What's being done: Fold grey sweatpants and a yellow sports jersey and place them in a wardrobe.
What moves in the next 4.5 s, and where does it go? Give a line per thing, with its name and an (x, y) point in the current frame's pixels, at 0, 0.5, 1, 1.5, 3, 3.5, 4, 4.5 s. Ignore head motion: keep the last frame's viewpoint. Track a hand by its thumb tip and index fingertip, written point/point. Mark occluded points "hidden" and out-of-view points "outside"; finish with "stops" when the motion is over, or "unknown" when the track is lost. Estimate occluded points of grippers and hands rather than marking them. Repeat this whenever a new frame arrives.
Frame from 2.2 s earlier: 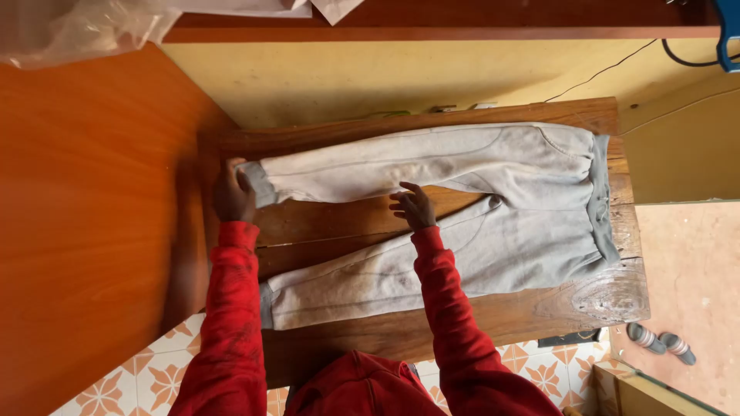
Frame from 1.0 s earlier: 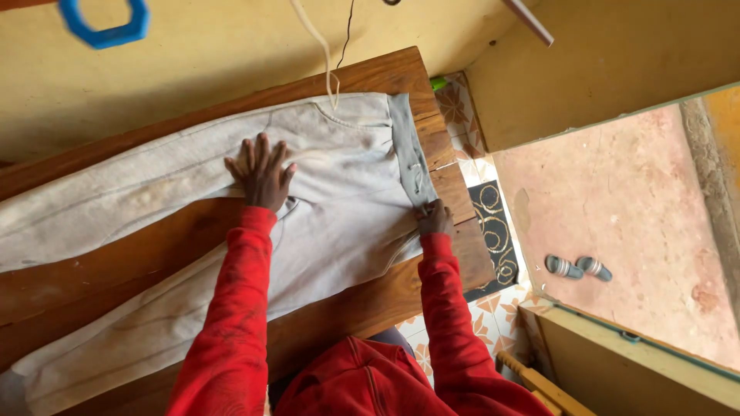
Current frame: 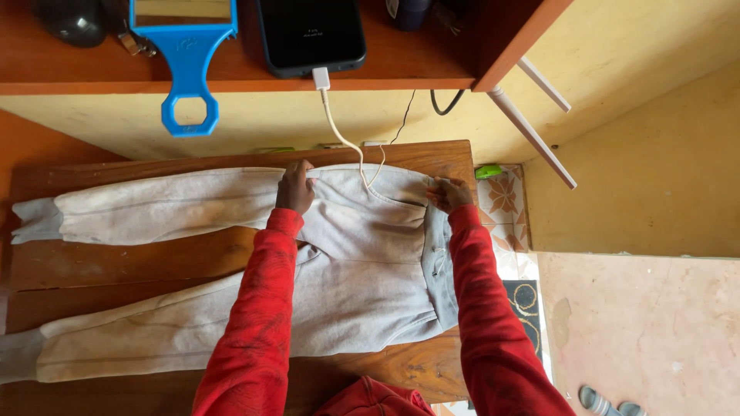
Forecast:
grey sweatpants: (330, 248) (318, 273) (298, 295) (287, 297) (242, 320) (264, 302) (187, 323) (244, 311)
left hand: (313, 178)/(310, 168) (310, 230)/(311, 221) (328, 343)/(330, 340) (325, 343)/(326, 336) (168, 320)/(163, 305) (86, 312)/(83, 288) (32, 336)/(68, 312) (64, 362)/(81, 351)
right hand: (438, 177)/(436, 179) (479, 223)/(481, 221) (470, 291)/(483, 288) (463, 290)/(473, 286) (242, 265)/(240, 245) (153, 227)/(168, 207) (61, 352)/(12, 331) (85, 380)/(54, 372)

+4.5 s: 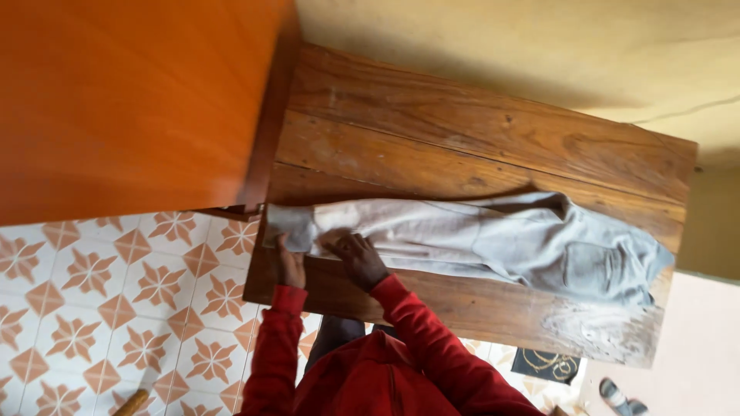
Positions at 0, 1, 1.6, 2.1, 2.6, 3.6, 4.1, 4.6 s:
grey sweatpants: (474, 237) (484, 245) (504, 243) (526, 240) (516, 230) (516, 238) (497, 233) (477, 229)
left hand: (283, 234)/(288, 228) (433, 220)/(443, 204) (542, 212)/(527, 206) (592, 210)/(577, 199) (577, 206)/(572, 198) (516, 231)/(506, 205) (483, 223)/(467, 199) (384, 224)/(361, 200)
right hand: (344, 256)/(324, 242) (462, 260)/(448, 259) (514, 278)/(506, 280) (516, 267)/(512, 269) (553, 280)/(547, 292) (645, 255)/(670, 249) (607, 240)/(642, 231) (529, 226)/(550, 207)

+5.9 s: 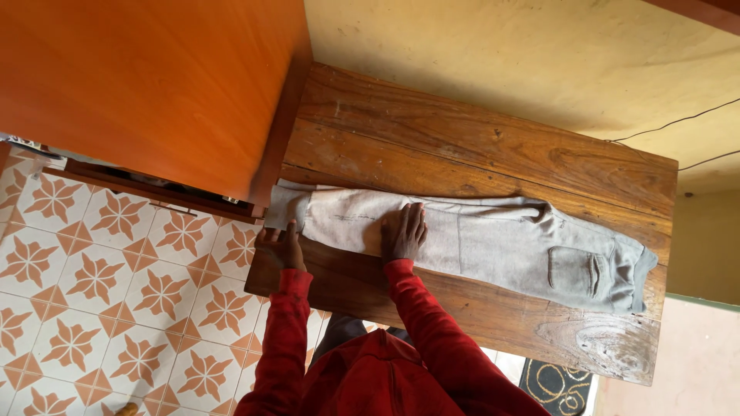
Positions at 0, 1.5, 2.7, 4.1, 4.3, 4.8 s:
grey sweatpants: (457, 237) (494, 234) (575, 264) (579, 261) (584, 259) (560, 250)
left hand: (294, 221)/(264, 227) (425, 212)/(432, 185) (657, 300)/(664, 288) (590, 269)/(598, 246) (577, 273)/(586, 247) (493, 226)/(505, 219)
right hand: (384, 219)/(409, 202) (502, 236)/(504, 221) (657, 286)/(655, 286) (664, 284)/(655, 275) (671, 281)/(666, 267) (543, 269)/(560, 249)

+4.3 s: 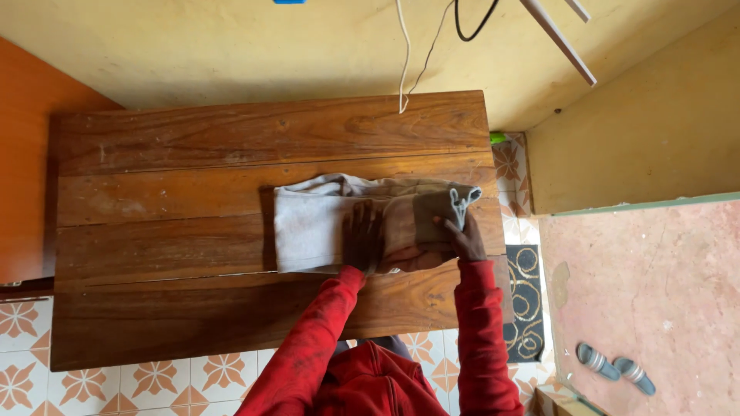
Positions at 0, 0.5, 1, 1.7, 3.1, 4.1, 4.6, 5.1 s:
grey sweatpants: (370, 222) (338, 222) (334, 225) (326, 222) (210, 328) outside outside outside
left hand: (382, 236)/(380, 208) (272, 218)/(299, 205) (304, 229)/(295, 219) (315, 229)/(293, 205) (179, 352)/(189, 341) outside outside outside
right hand: (439, 220)/(443, 205) (293, 251)/(308, 224) (353, 216)/(362, 200) (330, 242)/(336, 215) (199, 329)/(192, 291) outside outside outside

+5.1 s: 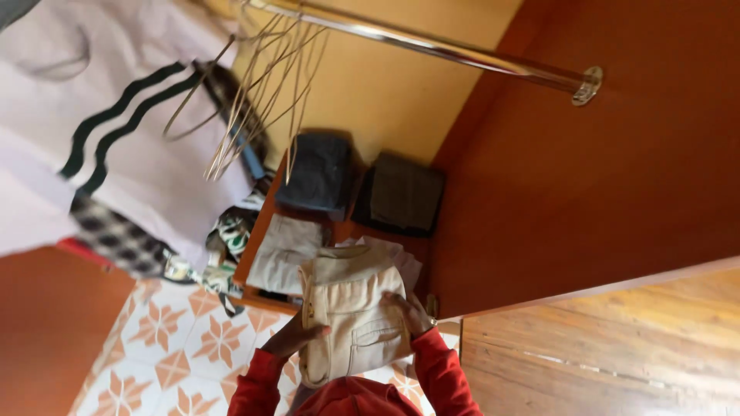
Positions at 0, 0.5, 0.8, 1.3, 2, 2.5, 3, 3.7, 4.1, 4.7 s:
grey sweatpants: (353, 312) (369, 242) (391, 195) (395, 185) (389, 209) (399, 192) (396, 200) (396, 200) (396, 200) hidden
left hand: (325, 324)/(323, 296) (341, 232)/(342, 217) (367, 181)/(367, 174) (389, 169)/(380, 153) (390, 194)/(387, 173) (398, 180)/(391, 160) (383, 246)/(379, 224) outside outside outside
right hand: (395, 299)/(384, 295) (398, 236)/(419, 223) (418, 193)/(432, 182) (420, 186)/(427, 173) (416, 177)/(423, 167) (415, 187)/(428, 176) (405, 256)/(410, 246) outside outside outside

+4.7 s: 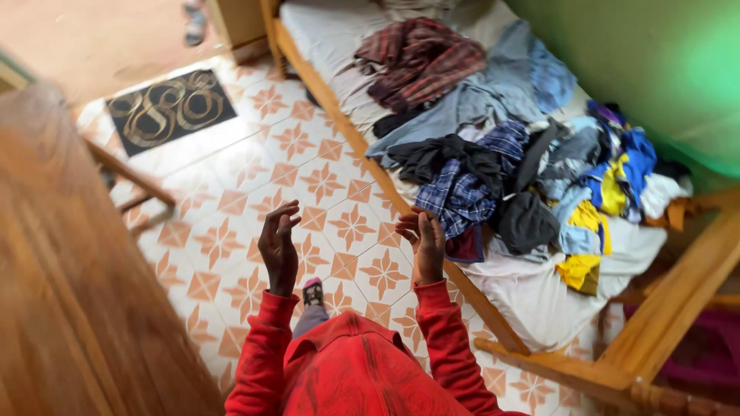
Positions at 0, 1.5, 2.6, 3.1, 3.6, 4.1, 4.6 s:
yellow sports jersey: (584, 240) (584, 240) (584, 240) (584, 240) (586, 241) (596, 207) (589, 179)
olive-brown garment: (591, 281) (591, 281) (591, 281) (591, 281) (591, 281) (591, 281) (584, 248)
left hand: (284, 216)/(293, 207) (534, 105)/(534, 108) (596, 167)/(593, 167) (598, 192)/(586, 185) (592, 200)/(581, 194) (592, 209)/(582, 197) (569, 170)/(563, 153)
right hand: (425, 215)/(413, 209) (596, 163)/(588, 158) (609, 213)/(624, 222) (603, 224)/(612, 232) (570, 240)/(579, 246) (568, 219)/(562, 223) (573, 249)/(584, 249)

